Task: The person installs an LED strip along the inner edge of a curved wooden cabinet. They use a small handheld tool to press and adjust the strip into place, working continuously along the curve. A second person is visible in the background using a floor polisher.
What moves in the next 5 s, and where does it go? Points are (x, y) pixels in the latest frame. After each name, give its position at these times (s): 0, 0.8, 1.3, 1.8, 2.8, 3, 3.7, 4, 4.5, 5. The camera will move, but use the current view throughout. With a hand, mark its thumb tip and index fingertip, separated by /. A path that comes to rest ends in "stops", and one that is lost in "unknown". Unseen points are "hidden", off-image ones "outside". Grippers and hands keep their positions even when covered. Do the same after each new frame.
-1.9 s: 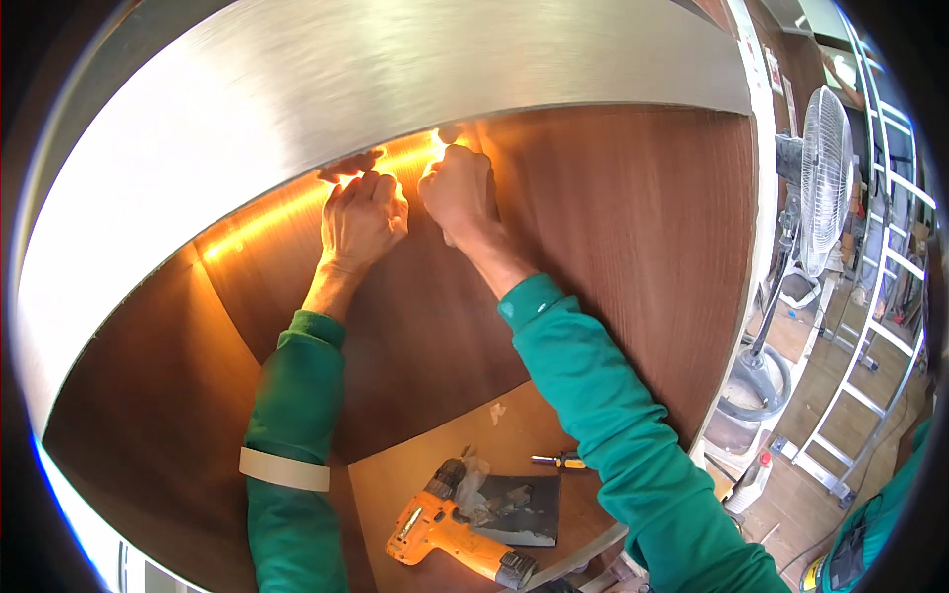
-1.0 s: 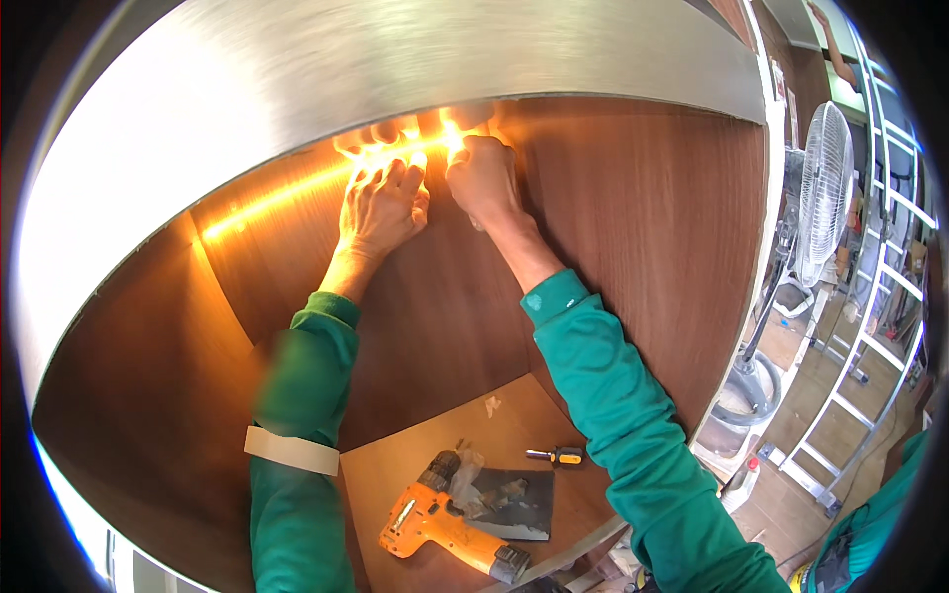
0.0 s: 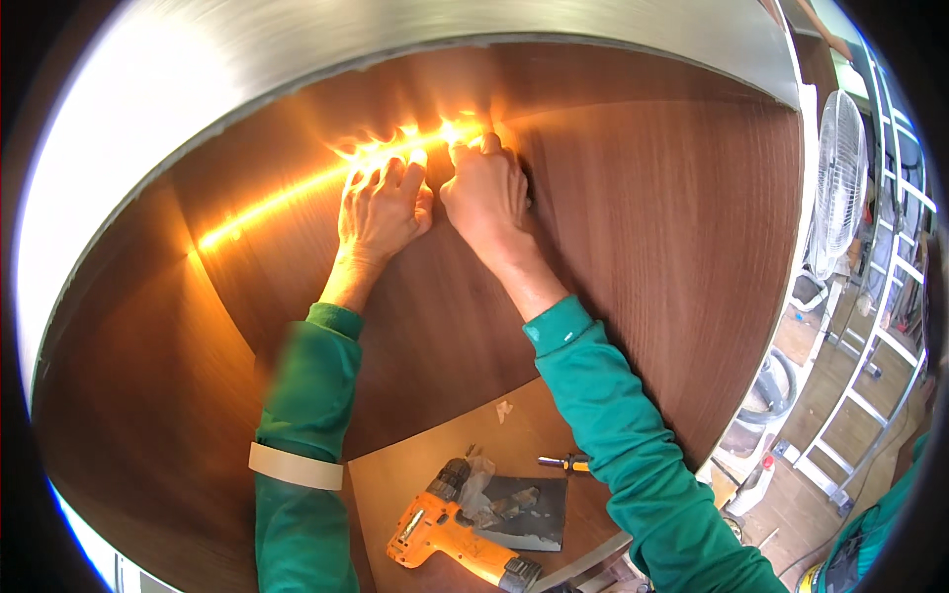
left hand: (415, 188)/(421, 158) (413, 188)/(414, 159) (412, 192)/(413, 163) (417, 187)/(415, 165) (446, 208)/(454, 222) (481, 203)/(496, 219) (501, 175)/(516, 191) (497, 170)/(511, 182) (458, 175)/(487, 171) (470, 156)/(497, 167)
right hand: (462, 170)/(458, 148) (466, 155)/(462, 166) (448, 164)/(459, 153) (463, 155)/(464, 140) (458, 158)/(453, 142) (463, 146)/(460, 140) (479, 154)/(481, 165) (482, 158)/(483, 157) (467, 166)/(469, 158) (473, 156)/(472, 145)

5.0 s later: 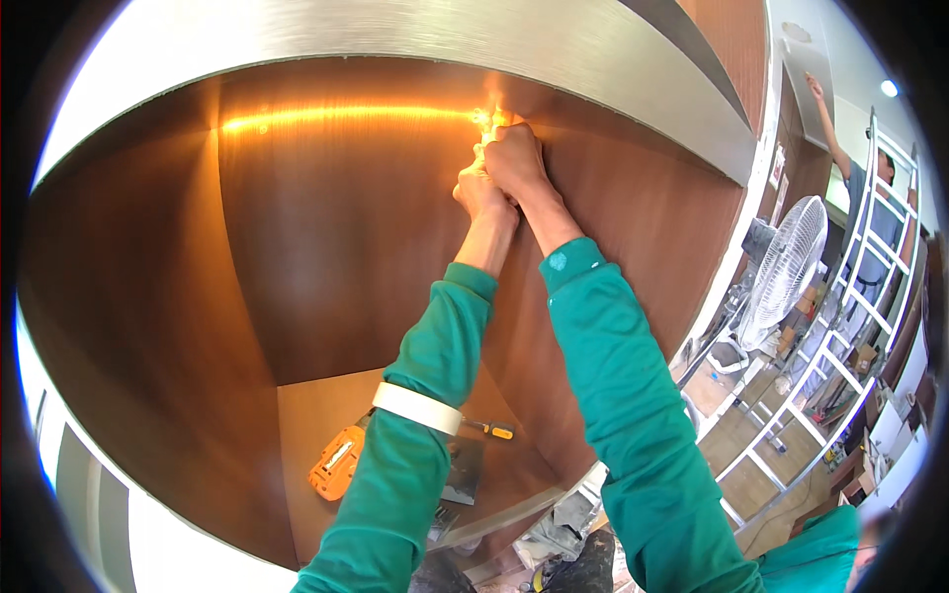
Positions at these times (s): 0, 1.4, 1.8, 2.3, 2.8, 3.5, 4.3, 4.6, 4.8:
right hand: (485, 141)/(486, 132) (499, 125)/(505, 131) (508, 130)/(504, 150) (503, 118)/(502, 131) (502, 128)/(504, 135) (500, 140)/(506, 119) (489, 137)/(514, 125) (500, 138)/(514, 128) (513, 140)/(518, 132)

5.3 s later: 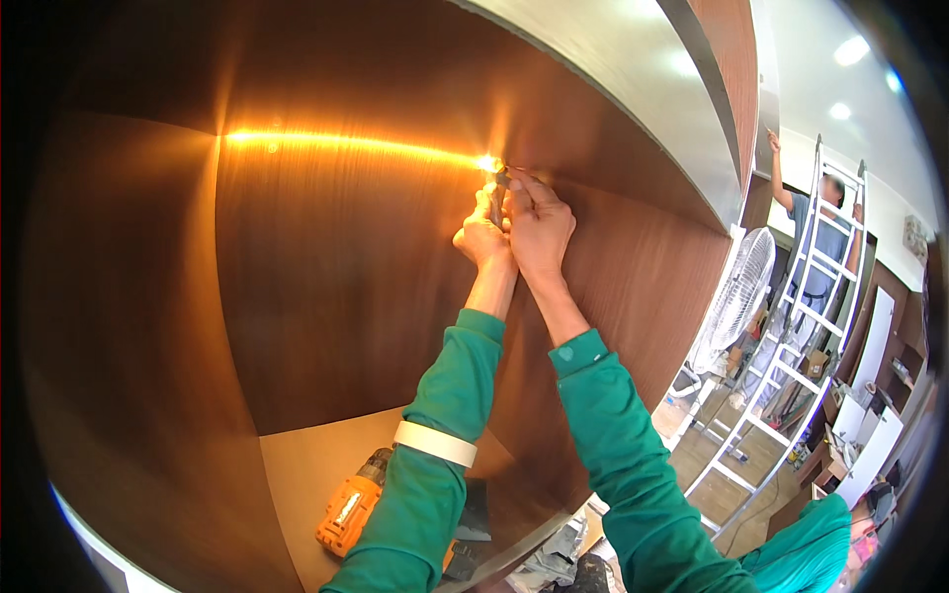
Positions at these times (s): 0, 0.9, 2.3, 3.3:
left hand: (481, 187)/(494, 189) (476, 187)/(491, 195) (483, 190)/(496, 202) (494, 193)/(501, 212)
right hand: (515, 187)/(520, 166) (515, 183)/(521, 188) (496, 190)/(514, 174) (491, 195)/(495, 179)

